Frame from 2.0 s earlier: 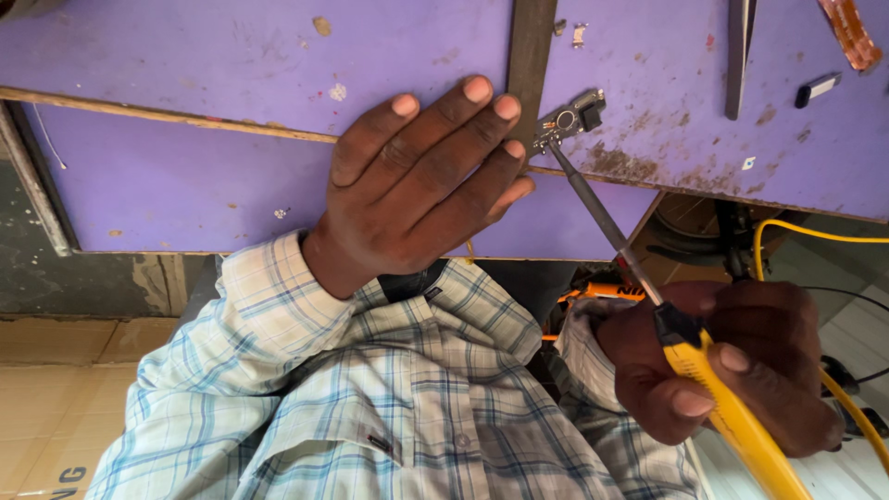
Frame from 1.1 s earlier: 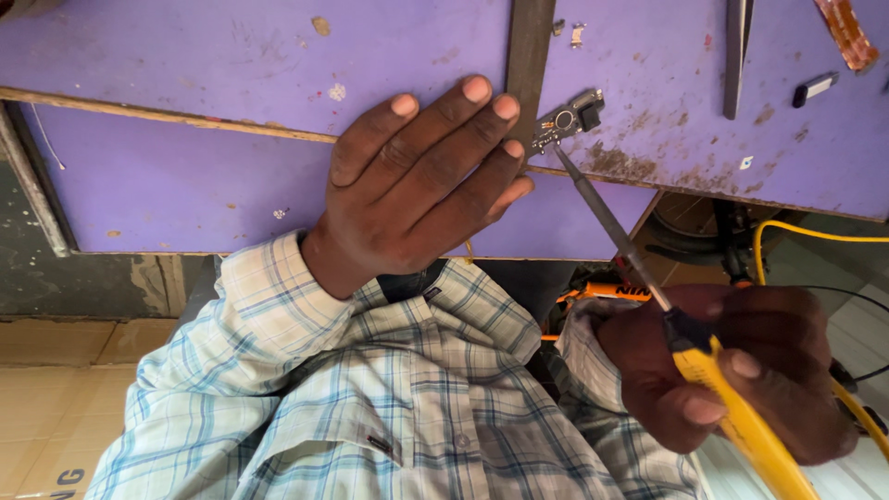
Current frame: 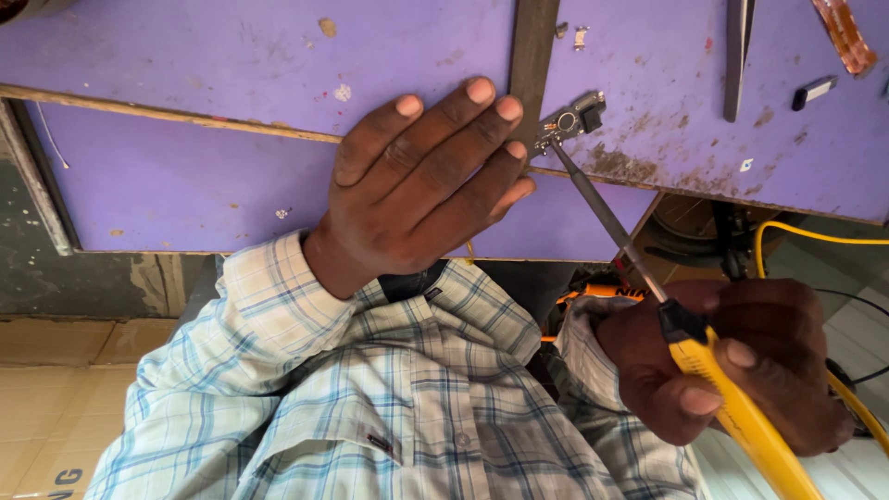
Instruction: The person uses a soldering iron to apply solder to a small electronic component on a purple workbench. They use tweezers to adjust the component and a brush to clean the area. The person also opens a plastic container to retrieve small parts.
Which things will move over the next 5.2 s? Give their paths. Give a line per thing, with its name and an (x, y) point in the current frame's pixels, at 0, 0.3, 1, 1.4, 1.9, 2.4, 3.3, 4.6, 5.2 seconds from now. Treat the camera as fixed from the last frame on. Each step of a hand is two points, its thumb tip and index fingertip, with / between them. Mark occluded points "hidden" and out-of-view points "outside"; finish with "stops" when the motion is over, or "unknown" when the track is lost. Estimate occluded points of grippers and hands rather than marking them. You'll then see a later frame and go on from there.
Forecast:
yellow soldering iron: (690, 346) (694, 349) (702, 347) (699, 340) (701, 348) (711, 361) (695, 343) (696, 348) (743, 379)
right hand: (711, 363)/(744, 349) (722, 382)/(751, 360) (705, 333)/(706, 321) (723, 367)/(741, 346) (734, 396)/(751, 359) (740, 417)/(770, 386) (721, 354)/(747, 339) (731, 381)/(749, 357) (755, 415)/(769, 384)

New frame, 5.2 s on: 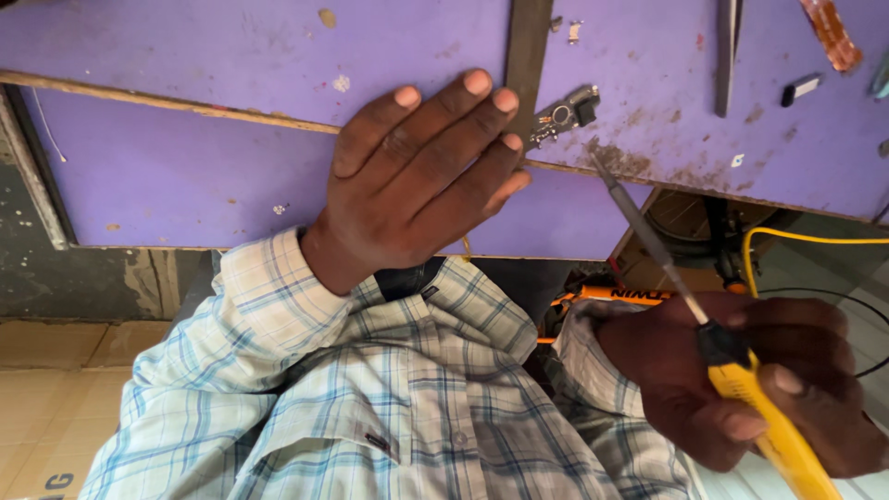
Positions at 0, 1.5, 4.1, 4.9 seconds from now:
yellow soldering iron: (731, 371) outside outside hidden
teal and yellow toothbrush: hidden outside (690, 266) (593, 125)
right hand: (742, 405)/(756, 376) outside (663, 266)/(734, 210) (583, 218)/(596, 178)

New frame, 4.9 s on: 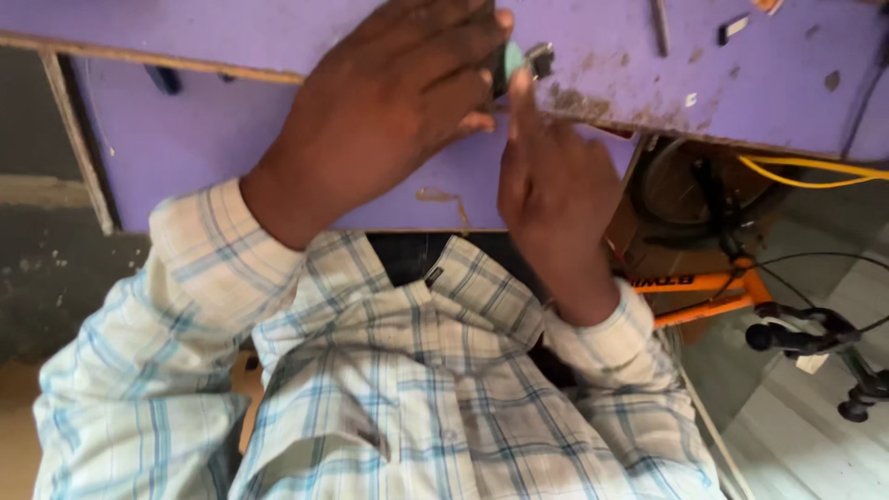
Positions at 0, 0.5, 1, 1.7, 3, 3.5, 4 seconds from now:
teal and yellow toothbrush: (517, 72) (546, 68) (524, 61) (528, 126) (540, 71) (578, 199) hidden
left hand: (469, 140)/(473, 94) (472, 126)/(473, 92) (479, 124)/(485, 90) (482, 127)/(484, 96) (480, 132)/(477, 99) (489, 134)/(477, 98) (499, 148)/(477, 111)
right hand: (526, 158)/(525, 111) (522, 159)/(523, 118) (521, 148)/(523, 96) (532, 153)/(536, 104) (523, 154)/(523, 106) (572, 220)/(590, 176) (456, 199)/(448, 167)

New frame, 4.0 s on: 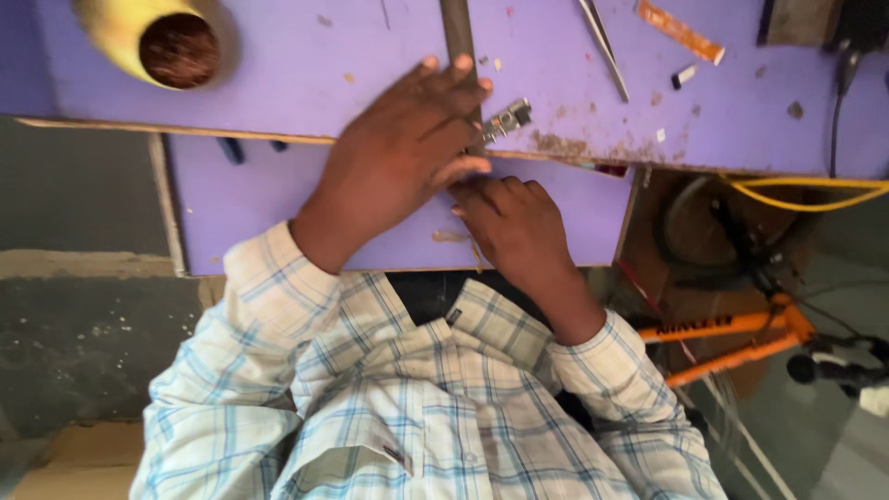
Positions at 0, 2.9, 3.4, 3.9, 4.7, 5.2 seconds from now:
teal and yellow toothbrush: hidden (385, 176) (396, 197) stops
clear plastic container: hidden hidden (600, 237) (471, 337) (440, 284) (442, 286)
pink container lid: hidden hidden (615, 228) (489, 358) (439, 310) (440, 313)
purple sliding drawer: (410, 225) (396, 178) (374, 183) stops
right hand: (460, 218)/(450, 190) (409, 214)/(415, 194) (460, 230)/(503, 186) (564, 339)/(505, 260) (502, 329)/(527, 271) (511, 319)/(536, 304)

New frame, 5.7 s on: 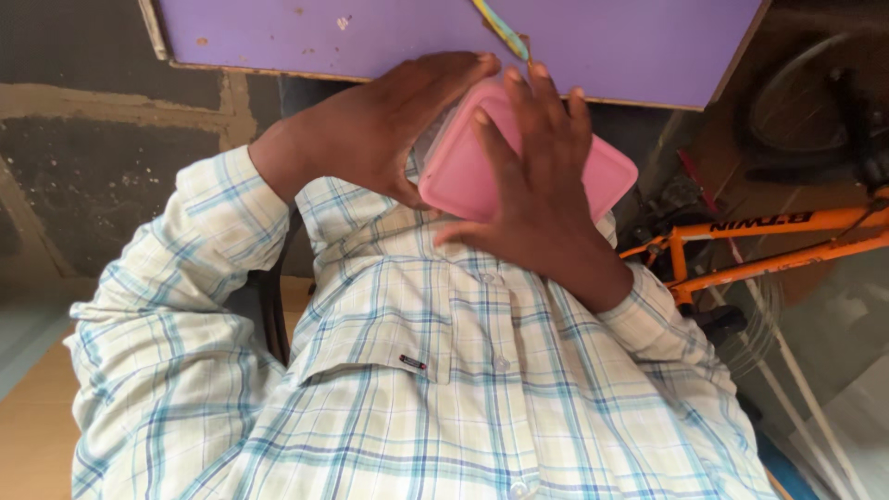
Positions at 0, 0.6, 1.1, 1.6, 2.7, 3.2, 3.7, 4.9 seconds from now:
clear plastic container: (493, 153) (495, 166) (493, 177) (506, 174) (500, 142) (499, 138) stops
pink container lid: (525, 160) (516, 181) (504, 228) (736, 261) hidden hidden hidden (661, 53)
small white printed parts packet: hidden hidden (467, 160) (467, 160) (467, 160) (467, 160) (467, 160) (474, 184)
left hand: (428, 215)/(475, 68) (436, 203)/(473, 96) (432, 202)/(472, 96) (419, 206)/(462, 74) (415, 189)/(433, 41) (414, 191)/(428, 39) (414, 190)/(430, 40) (402, 196)/(425, 42)
right hand: (440, 240)/(492, 120) (425, 225)/(454, 119) (414, 243)/(469, 210) (737, 232)/(758, 208) unknown

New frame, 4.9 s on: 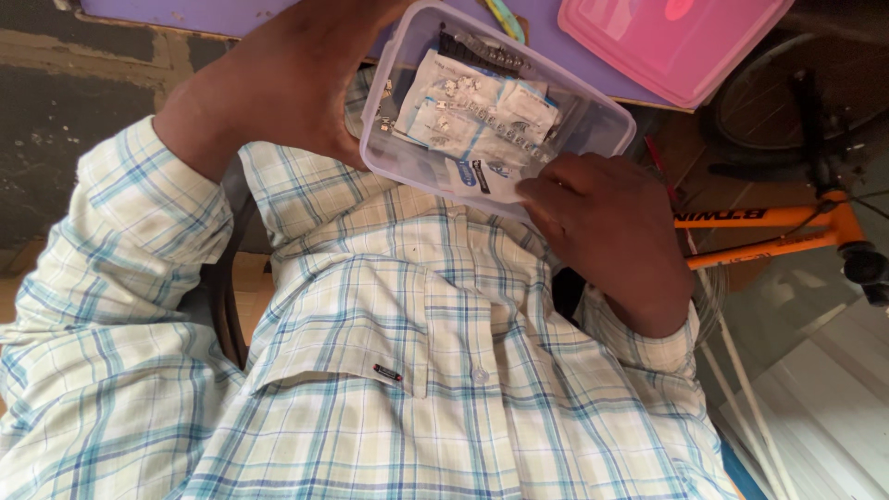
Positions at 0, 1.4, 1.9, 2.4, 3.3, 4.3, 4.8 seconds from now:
clear plastic container: (496, 114) (498, 114) (502, 112) (510, 110) stops
small white printed parts packet: (479, 175) (484, 172) (484, 172) (483, 172) (489, 164) (491, 124) (491, 124)
blue and white parts packet: (472, 114) (468, 110) (488, 121) (499, 125) (522, 118) (473, 95) (473, 95)
left hand: (385, 178)/outside (388, 177)/outside (397, 174)/outside (393, 176)/outside (400, 172)/outside (414, 170)/outside (407, 167)/outside
right hand: (526, 209)/(528, 196) (499, 169)/(523, 149) (508, 191)/(510, 173) (494, 192)/(511, 172) (507, 187)/(517, 162) (596, 168)/(594, 156) (608, 157)/(626, 135)

